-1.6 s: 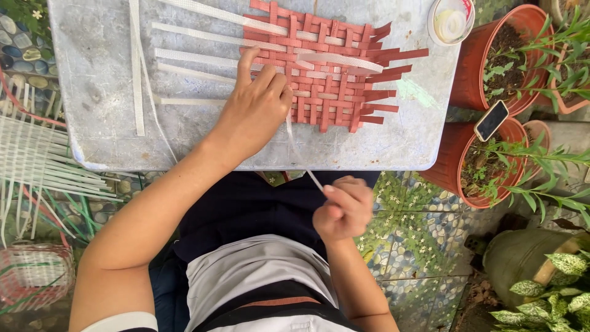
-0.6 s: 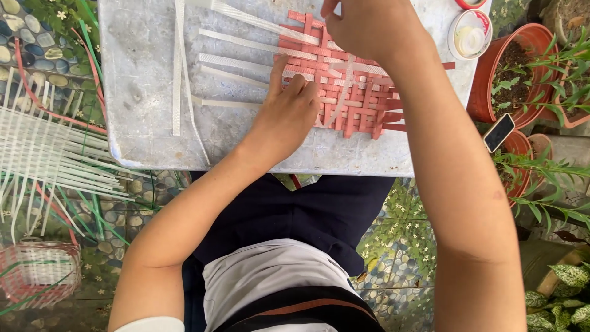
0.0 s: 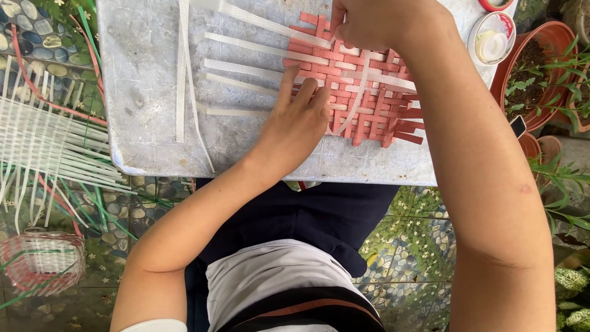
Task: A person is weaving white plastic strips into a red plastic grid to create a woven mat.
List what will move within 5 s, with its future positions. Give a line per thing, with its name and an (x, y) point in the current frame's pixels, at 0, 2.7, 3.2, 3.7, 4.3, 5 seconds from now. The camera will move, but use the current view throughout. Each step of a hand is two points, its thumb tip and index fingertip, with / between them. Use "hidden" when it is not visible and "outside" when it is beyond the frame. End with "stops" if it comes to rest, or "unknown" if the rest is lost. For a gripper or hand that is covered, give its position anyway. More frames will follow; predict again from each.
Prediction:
left hand: (306, 106)/(308, 126) (305, 109)/(309, 124) (303, 106)/(307, 122) (317, 120)/(319, 122) (288, 169)/(294, 165) (198, 101)/(177, 93)
right hand: (353, 31)/(341, 36) (387, 35)/(401, 37) unknown

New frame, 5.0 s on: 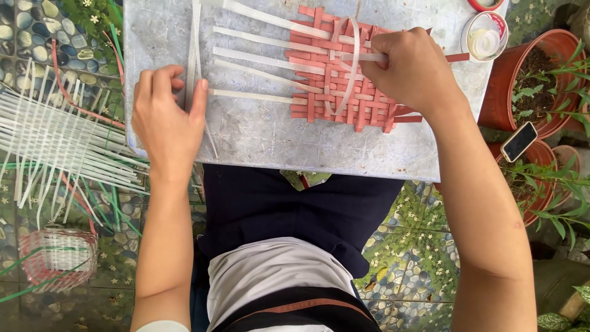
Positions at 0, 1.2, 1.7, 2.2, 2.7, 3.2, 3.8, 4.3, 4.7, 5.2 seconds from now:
flat white plastic strip: (192, 57) (100, 37) (468, 174) (265, 75) (150, 55) (148, 51) (146, 52) (148, 56) (143, 65) (493, 129)
curved white plastic strip: (200, 74) (105, 42) (492, 143) (488, 159) (528, 156) (464, 112) (410, 110) stops
left hand: (200, 83)/(181, 74) (123, 56)/(99, 29) (355, 213)/(353, 214) (278, 106)/(279, 107) (173, 98)/(173, 97) (178, 99)/(176, 95) (177, 98)/(176, 95) (179, 99)/(176, 97) (171, 102)/(170, 98) (381, 190)/(383, 187)
right hand: (378, 62)/(401, 69) (512, 142)/(509, 142) (386, 203)/(343, 194) (427, 192)/(399, 177) (480, 182)/(462, 184) (464, 124)/(474, 112) (452, 87)/(454, 84) (441, 92)/(434, 94) (463, 108)/(467, 99) (405, 177)/(397, 185)

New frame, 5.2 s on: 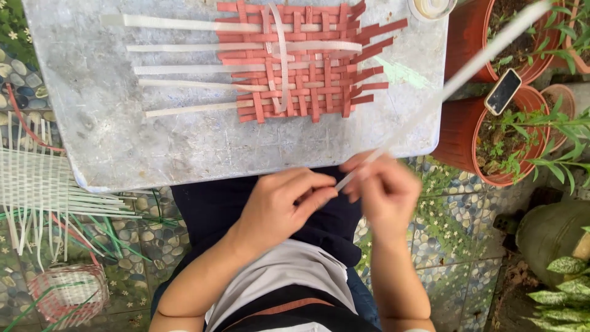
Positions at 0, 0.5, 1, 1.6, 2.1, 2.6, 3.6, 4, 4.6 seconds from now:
flat white plastic strip: (442, 97) (399, 75) (381, 37) (369, 65) (386, 50) (373, 59) (362, 71) (381, 62) (380, 66)
left hand: (333, 186)/(334, 183) (176, 131)/(184, 133) (170, 131)/(178, 132) (168, 129)/(181, 132) (170, 130)/(183, 132) (174, 132)/(184, 135) stops
right hand: (361, 166)/(354, 176) (397, 65)/(399, 74) (402, 48)/(403, 64) (374, 105)/(372, 117) (407, 83)/(406, 83) (381, 89)/(385, 91) (372, 106)/(370, 93) (382, 97)/(377, 89) (379, 92)/(381, 70)

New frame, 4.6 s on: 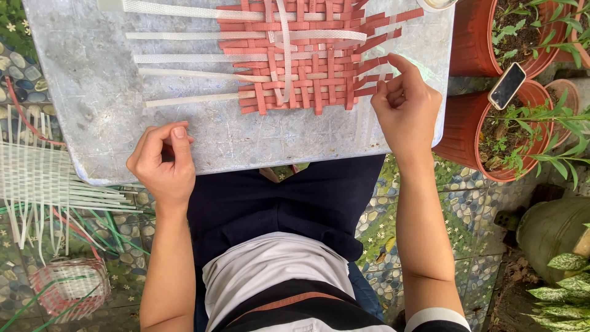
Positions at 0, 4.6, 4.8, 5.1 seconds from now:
flat white plastic strip: (384, 57) (377, 90) stops
right hand: (384, 84)/(386, 61) (393, 83)/(405, 74) (406, 83)/(418, 79) (374, 83)/(400, 58)

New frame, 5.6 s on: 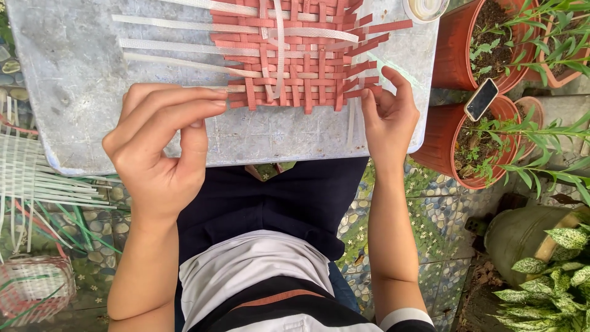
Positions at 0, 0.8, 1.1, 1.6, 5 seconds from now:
red woven plastic mat: (290, 49) (290, 49) (287, 51) (300, 33) (317, 54)
white plastic strip: (280, 41) (280, 41) (282, 45) (310, 34) (326, 49)
flat white plastic strip: (361, 69) (361, 69) (358, 103) hidden (383, 120)
curved white plastic strip: (353, 90) (353, 90) (347, 106) hidden (376, 133)
left hand: (195, 104)/(221, 109) (51, 127)/(59, 113) (58, 130)/(65, 117) (64, 131)/(74, 120) (76, 128)/(88, 116)
right hand: (367, 91)/(381, 73) (359, 36)/(344, 15) (301, 50)/(321, 41) (334, 16)/(372, 14) (354, 25)/(368, 40)

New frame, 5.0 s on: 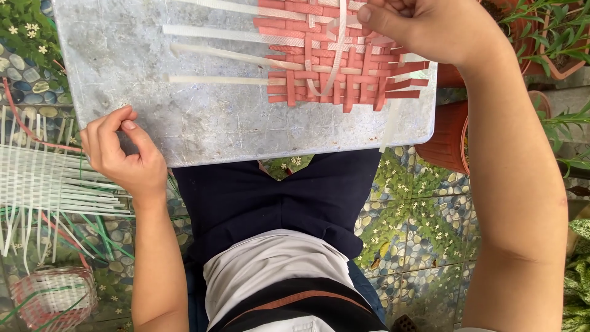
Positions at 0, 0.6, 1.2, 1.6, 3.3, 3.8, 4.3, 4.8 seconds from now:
red woven plastic mat: (332, 44) (324, 49) (315, 55) (330, 53) (384, 77) (329, 42) (285, 13) (454, 108)
white plastic strip: (341, 37) (330, 38) (314, 46) (328, 41) (389, 56) (415, 64) (438, 70) (460, 76)
flat white plastic strip: (395, 106) (391, 107) (387, 108) (395, 117) (434, 144) (459, 158) (481, 171) (502, 183)
curved white plastic strip: (389, 115) (386, 114) (382, 113) (389, 122) (425, 152) (449, 164) (471, 175) (492, 185)
right hand: (364, 16)/(377, 29) (347, 28)/(381, 46) (340, 31)/(385, 43) (345, 27)/(379, 43) (410, 55)/(437, 81) unknown

